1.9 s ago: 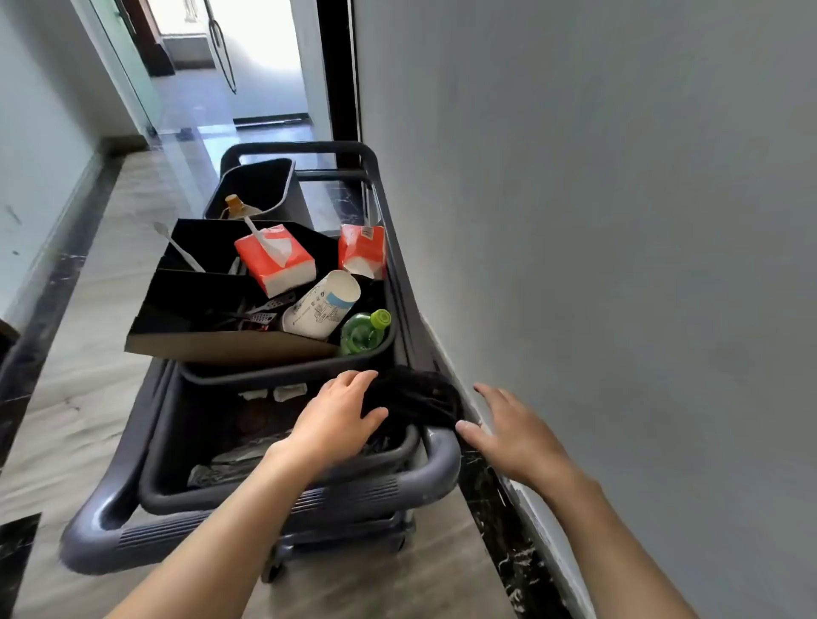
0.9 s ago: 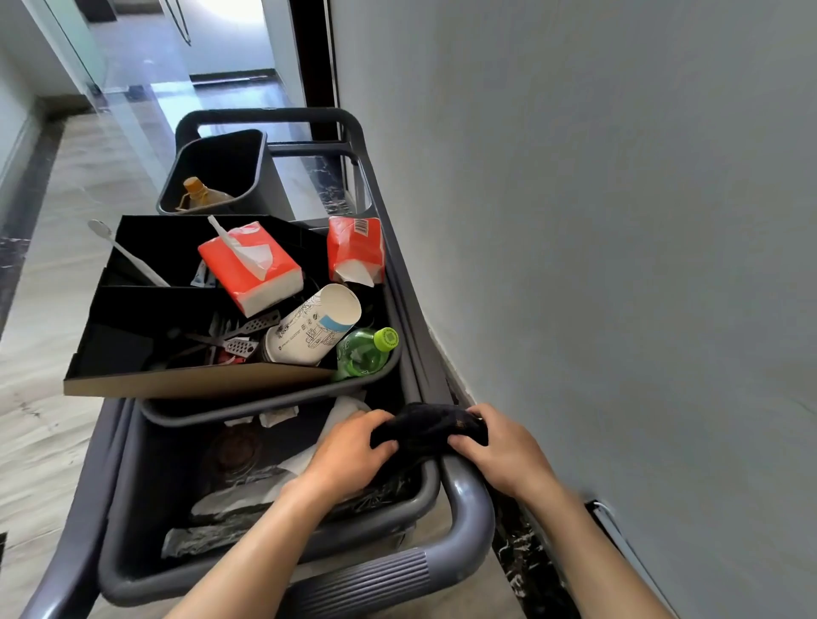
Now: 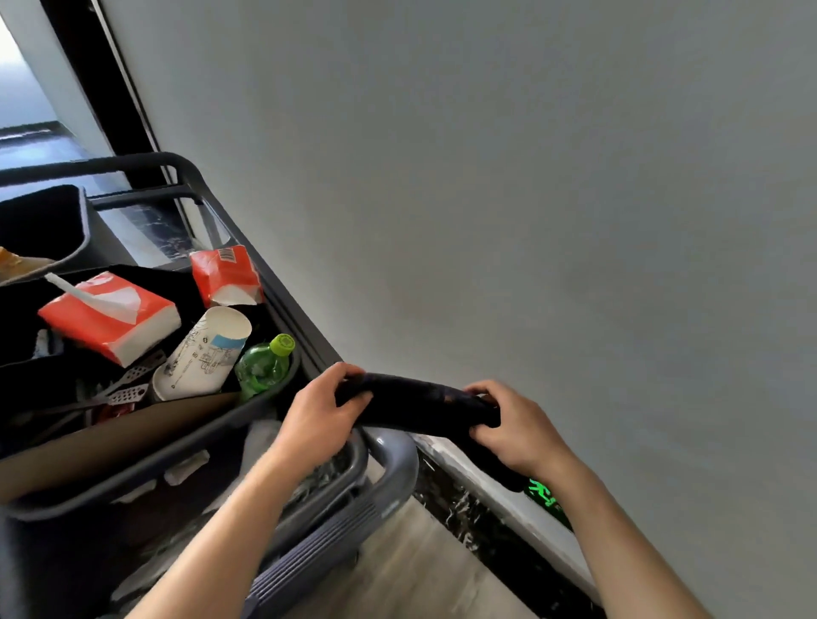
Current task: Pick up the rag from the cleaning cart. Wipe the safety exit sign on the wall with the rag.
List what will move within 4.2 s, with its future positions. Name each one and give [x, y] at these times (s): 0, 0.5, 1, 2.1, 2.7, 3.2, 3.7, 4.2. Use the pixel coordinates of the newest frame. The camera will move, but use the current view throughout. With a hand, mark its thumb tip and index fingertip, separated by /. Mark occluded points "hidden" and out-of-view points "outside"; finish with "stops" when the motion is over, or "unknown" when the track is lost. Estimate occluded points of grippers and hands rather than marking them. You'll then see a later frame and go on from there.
dark cloth rag: [419, 405] [613, 483] [666, 549] [557, 500] [539, 506] [535, 506] [546, 503] [542, 487]
left hand: [371, 394]/[374, 382] [559, 453]/[567, 450] [610, 513]/[624, 516] [533, 484]/[538, 479] [524, 502]/[532, 496] [516, 500]/[534, 499] [516, 419]/[516, 395] [549, 418]/[562, 396]
right hand: [479, 430]/[468, 394] [683, 514]/[684, 501] [734, 584]/[739, 574] [582, 516]/[588, 520] [547, 510]/[551, 510] [533, 507]/[544, 501] [547, 505]/[558, 501] [542, 491]/[551, 486]

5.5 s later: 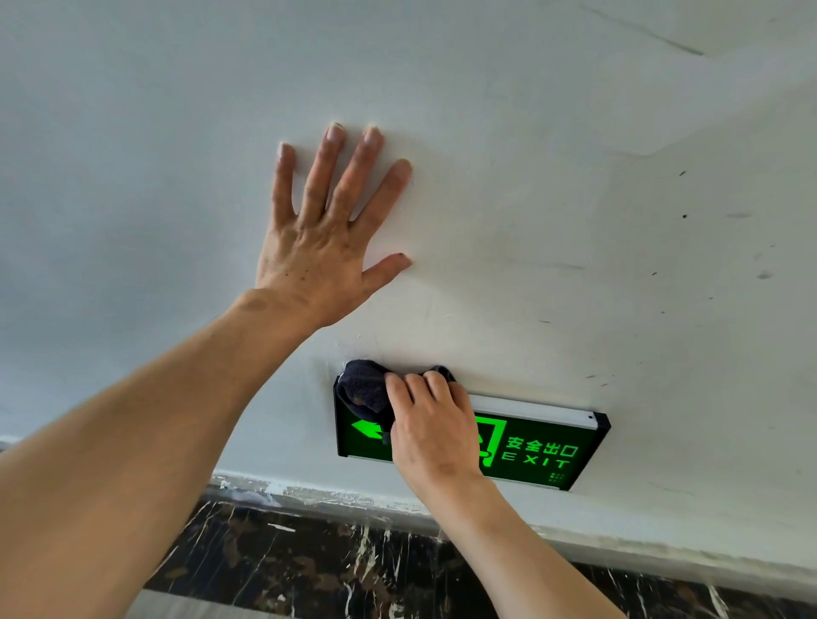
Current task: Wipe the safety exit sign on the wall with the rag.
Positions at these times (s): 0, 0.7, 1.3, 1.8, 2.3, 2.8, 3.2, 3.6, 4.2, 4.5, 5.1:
dark cloth rag: [374, 389] [497, 412] [556, 419] [673, 442] [639, 433] [616, 444] [586, 483] [575, 496] [546, 507] [496, 504] [356, 493]
right hand: [401, 427]/[396, 384] [532, 451]/[529, 423] [587, 450]/[586, 416] [659, 471]/[668, 449] [641, 457]/[664, 414] [613, 465]/[622, 451] [587, 499]/[591, 486] [581, 519]/[585, 497] [544, 521]/[558, 497] [486, 512]/[493, 488] [350, 508]/[361, 473]

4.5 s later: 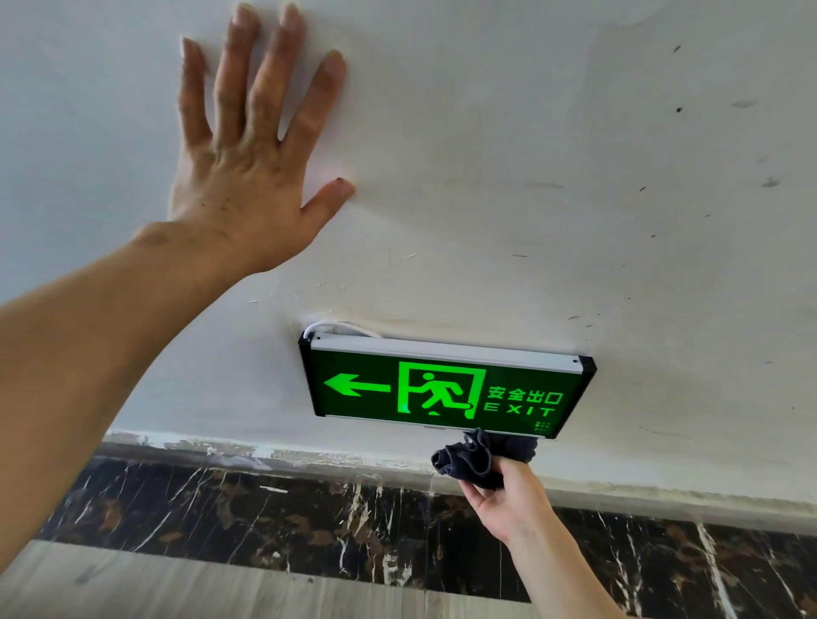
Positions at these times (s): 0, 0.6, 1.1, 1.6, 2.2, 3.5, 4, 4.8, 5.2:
dark cloth rag: [481, 457] [337, 453] [318, 478] [433, 447] [423, 421] [278, 332] [284, 335] [295, 396] [302, 443]
left hand: [345, 175]/[327, 44] [347, 172]/[325, 50] [344, 168]/[329, 43] [355, 174]/[330, 55] [412, 415]/[410, 371] [283, 339]/[253, 322] [293, 351]/[281, 331] [291, 404]/[290, 378] [286, 447]/[272, 425]
right hand: [471, 464]/[479, 441] [331, 468]/[342, 433] [335, 485]/[323, 446] [439, 454]/[450, 420] [442, 434]/[449, 405] outside outside [511, 97]/outside [509, 93]/outside

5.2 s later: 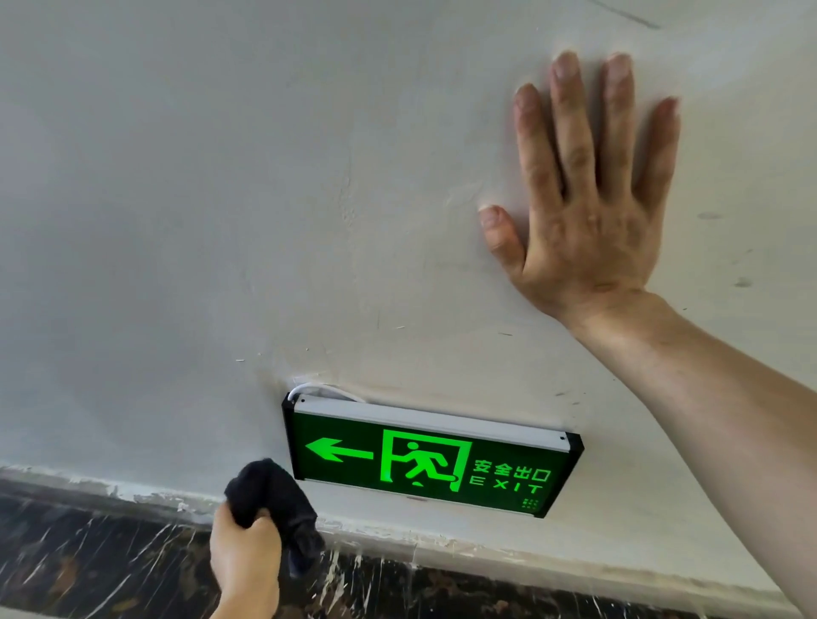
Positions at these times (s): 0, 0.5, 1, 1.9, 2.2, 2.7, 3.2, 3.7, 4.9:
dark cloth rag: [277, 508] [339, 444] [488, 462] [537, 526] [529, 509] [365, 485] [315, 481] [230, 486] [466, 306]
left hand: [259, 512]/[248, 487] [343, 457]/[321, 430] [505, 491]/[478, 442] [525, 586]/[534, 527] [507, 541]/[515, 508] [344, 510]/[352, 479] [291, 495]/[296, 469] [219, 494]/[198, 481] [452, 260]/[459, 242]
right hand: [492, 191]/[538, 87] [496, 187]/[543, 84] [497, 188]/[540, 89] [496, 190]/[536, 94] [496, 191]/[539, 96] [497, 188]/[546, 86] [496, 190]/[544, 90] [490, 194]/[534, 89] [644, 145]/[603, 142]

